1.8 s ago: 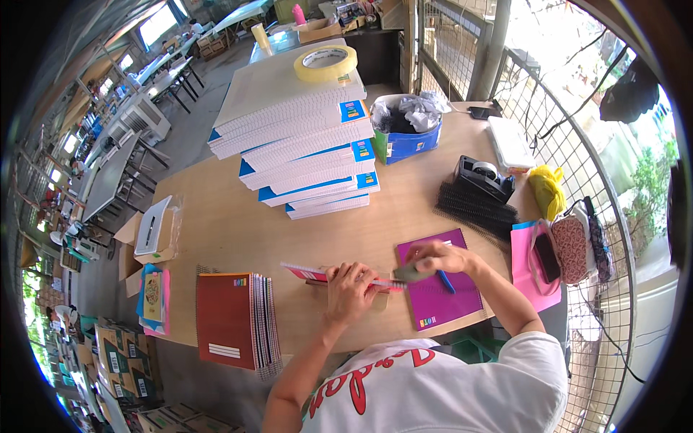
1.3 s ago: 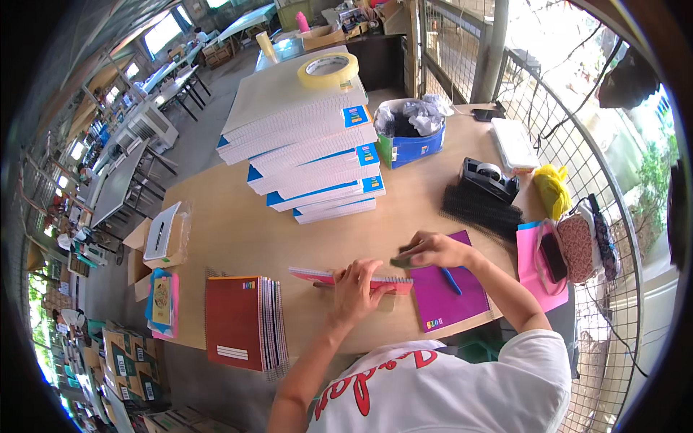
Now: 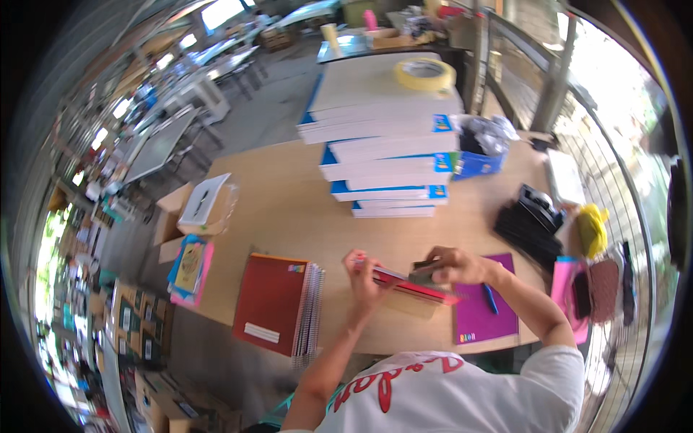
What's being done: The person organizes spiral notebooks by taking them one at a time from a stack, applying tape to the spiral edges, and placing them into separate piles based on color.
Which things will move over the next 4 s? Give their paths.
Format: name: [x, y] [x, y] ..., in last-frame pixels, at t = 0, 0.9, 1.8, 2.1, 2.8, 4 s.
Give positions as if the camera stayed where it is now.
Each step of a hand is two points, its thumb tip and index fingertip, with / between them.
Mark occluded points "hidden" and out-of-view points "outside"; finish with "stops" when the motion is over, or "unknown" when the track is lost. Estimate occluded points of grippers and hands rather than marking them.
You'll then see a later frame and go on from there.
pink spiral notebook: [407, 286] [413, 283] [411, 283] [411, 283] [412, 284] [251, 302]
dark green rubber pad: [426, 274] [404, 253] [397, 253] [404, 256] stops
blue-handled pliers: [491, 297] [491, 297] [491, 297] [491, 286] [363, 222] [503, 267]
left hand: [406, 280]/[378, 265] [404, 278]/[374, 255] [366, 265]/[357, 255] [368, 263]/[361, 254] [369, 261]/[361, 241] [279, 250]/[276, 251]
right hand: [438, 269]/[426, 265] [410, 263]/[404, 257] [400, 264]/[395, 246] [490, 290]/[503, 272] [371, 247]/[368, 244] [499, 271]/[504, 262]

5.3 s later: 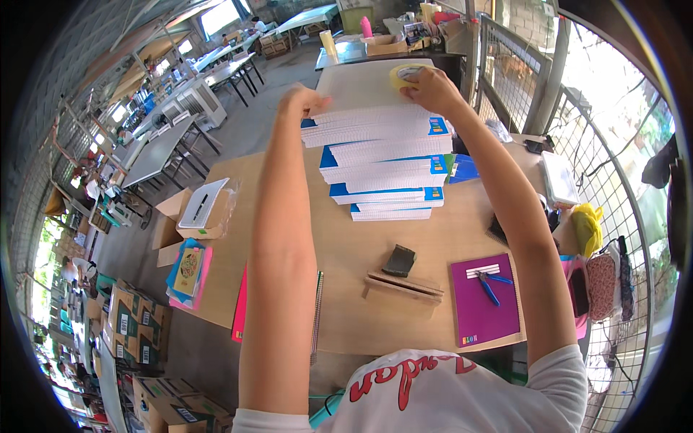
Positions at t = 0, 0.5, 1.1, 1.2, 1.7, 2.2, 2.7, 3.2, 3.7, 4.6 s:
white notebook: [368, 87] [324, 51] [359, 250] [357, 254] [359, 259] [403, 283] [395, 276] stops
black spiral coil: hidden hidden hidden hidden hidden hidden [525, 255] [525, 257] [488, 285] [496, 302]
left hand: [335, 98]/[318, 104] [258, 49]/[248, 25] [341, 257]/[334, 243] [340, 258]/[333, 243] [343, 262]/[337, 248] [384, 293]/[359, 273] [458, 285]/[448, 276] [459, 291]/[450, 281] [451, 291]/[451, 286] [444, 291]/[442, 287]
right hand: [403, 89]/[408, 77] [411, 94]/[412, 82] [400, 263]/[402, 256] [398, 266]/[398, 258] [406, 272]/[407, 264] [433, 303]/[434, 287] [495, 249]/[499, 243] [501, 246]/[497, 240] [475, 288]/[470, 278] [464, 297]/[462, 282]

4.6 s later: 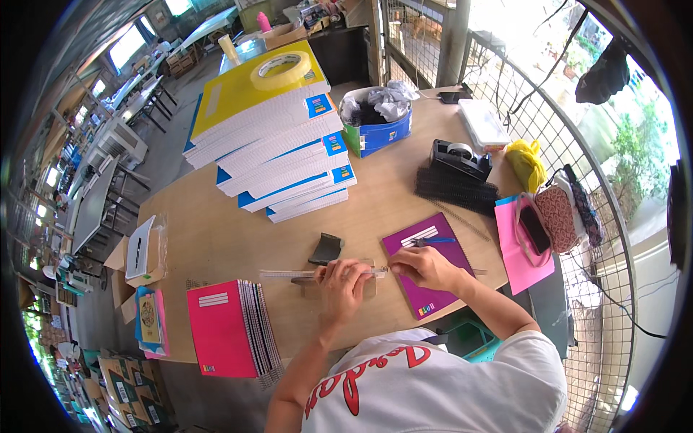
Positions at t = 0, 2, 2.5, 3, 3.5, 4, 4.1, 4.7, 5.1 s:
dark green rubber pad: [326, 249] [326, 249] [405, 235] [387, 236] [377, 250] [350, 259] [346, 240] [318, 246] [300, 256]
white notebook: [321, 274] [324, 274] [329, 272] [327, 270] [324, 272] [332, 276] stops
black spiral coil: [433, 271] [377, 275] [379, 268] [371, 266] [364, 269] [348, 275] [345, 268] [337, 268] [338, 272]
left hand: [372, 274]/[368, 271] [379, 277]/[377, 274] [378, 270]/[368, 267] [376, 273]/[358, 253] [375, 272]/[349, 245] [340, 273]/[317, 269] [337, 273]/[310, 268] [321, 274]/[285, 263] [322, 272]/[283, 257]
right hand: [396, 275]/[388, 260] [359, 237]/[356, 218] [401, 234]/[393, 238] [399, 254]/[387, 246] [383, 255]/[369, 251] [370, 258]/[352, 253] [365, 255]/[351, 243] [338, 254]/[326, 251] [328, 252]/[319, 252]

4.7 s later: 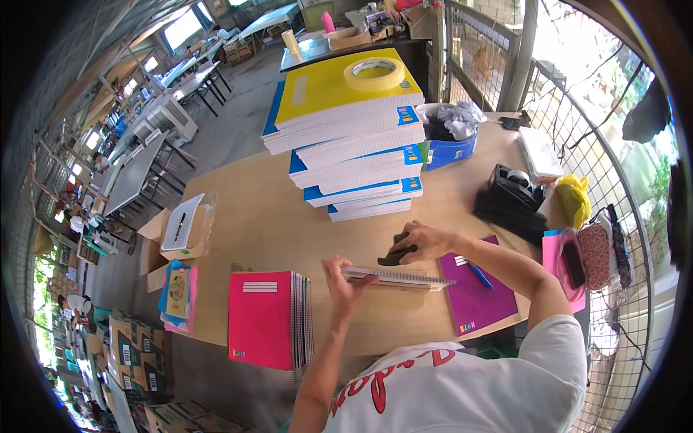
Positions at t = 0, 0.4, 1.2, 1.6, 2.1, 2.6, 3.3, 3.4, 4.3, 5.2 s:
dark green rubber pad: [396, 251] [378, 259] [370, 265] stops
blue-handled pliers: [480, 275] [480, 275] [480, 275] [484, 268] [337, 226] [327, 235] [409, 209] [456, 227] [342, 233] [483, 269]
white notebook: [394, 278] [391, 278] [393, 273] [392, 279] [393, 278] [393, 279] [391, 279] [390, 280] [398, 283] [241, 312]
black spiral coil: [397, 275] [394, 278] [391, 264] [391, 272] [392, 271] [393, 273] [390, 270] [389, 274] [405, 271] [192, 294]
left hand: [381, 278]/[347, 262] [382, 277]/[344, 257] [348, 270]/[338, 258] [350, 272]/[346, 263] [352, 264]/[348, 259] [353, 263]/[346, 264] [352, 263]/[346, 259] [350, 262]/[343, 259] [352, 261]/[347, 261] [200, 293]/[197, 283]
right hand: [403, 261]/[389, 257] [392, 258]/[381, 257] [382, 258]/[371, 241] [478, 270]/[479, 252] [350, 252]/[344, 249] [345, 259]/[341, 257] [408, 225]/[411, 210] [451, 233]/[455, 221] [350, 262]/[353, 259] [483, 274]/[491, 263]

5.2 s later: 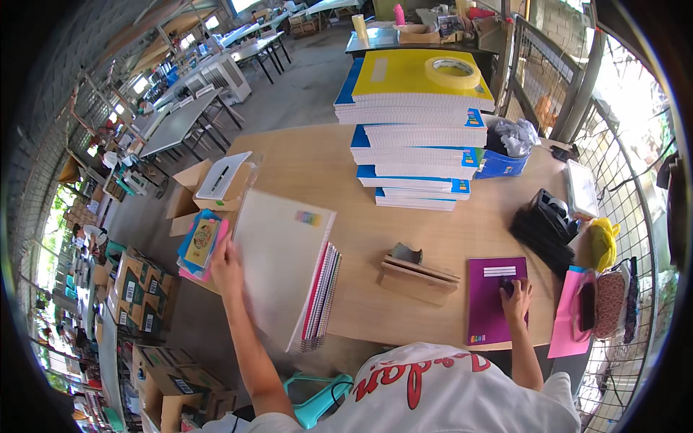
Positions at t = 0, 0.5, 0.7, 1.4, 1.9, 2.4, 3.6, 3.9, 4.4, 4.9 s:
blue-handled pliers: [508, 286] [508, 286] [509, 285] [520, 294] stops
white notebook: [281, 263] [290, 281] stops
yellow notebook: [417, 75] [417, 75] [417, 75] [412, 74] [413, 67] [416, 70] [370, 31] [397, 219] [392, 249] [429, 262]
black spiral coil: [237, 233] [256, 263] [257, 261] [271, 265] stops
left hand: [236, 240]/[235, 230] [256, 268]/[254, 257] [255, 269]/[253, 256] [367, 89]/[350, 91] [365, 75]/[351, 62] [366, 80]/[354, 67] [272, 75]/[263, 57] [360, 232]/[355, 216] [366, 257]/[364, 243] [407, 290]/[380, 269]
right hand: [505, 292]/[515, 282] [506, 293]/[516, 282] [508, 291]/[519, 278] [435, 84]/[439, 74] [438, 81]/[448, 73] [437, 83]/[448, 77] [477, 72]/[473, 48] [458, 221]/[460, 214] [441, 267]/[446, 260] [457, 282]/[458, 271]

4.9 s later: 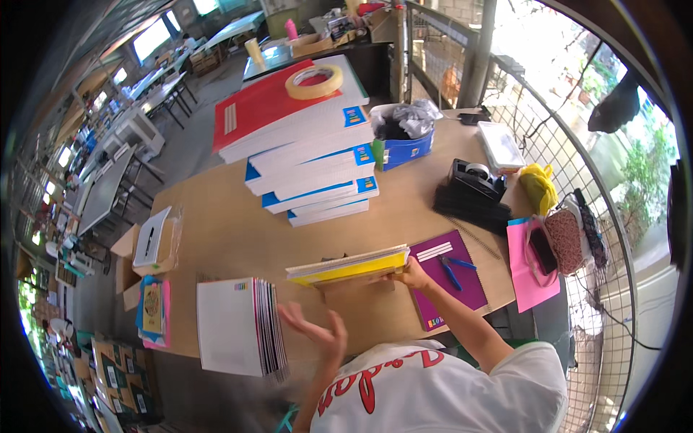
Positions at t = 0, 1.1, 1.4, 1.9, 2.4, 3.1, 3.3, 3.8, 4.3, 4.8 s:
dark green rubber pad: [334, 259] [334, 259] [334, 259] [334, 259] [334, 259] [381, 241] [391, 225] [405, 266] [401, 270] [381, 270]
yellow notebook: [349, 267] [335, 272] [335, 276] [335, 275] [342, 283] [339, 278] [336, 281] [337, 277] [336, 279] [348, 286]
black spiral coil: hidden [435, 246] [438, 250] [428, 256] [390, 274] [387, 278] [390, 278] [392, 288] [386, 285] [370, 290]
left hand: [334, 304]/[298, 295] [389, 264]/[389, 259] [390, 267]/[390, 263] [392, 268]/[390, 263] [409, 289]/[404, 279] [407, 283]/[399, 277] [393, 283]/[389, 281] [391, 292]/[379, 270] [391, 290]/[374, 263] [361, 287]/[341, 281]
right hand: [386, 275]/[382, 265] [416, 254]/[407, 246] [412, 257]/[405, 251] [410, 267]/[407, 260] [398, 254]/[393, 241] [391, 256]/[360, 239] [397, 250]/[380, 220] [409, 279]/[400, 271] [399, 277]/[391, 273] [379, 282]/[372, 272]

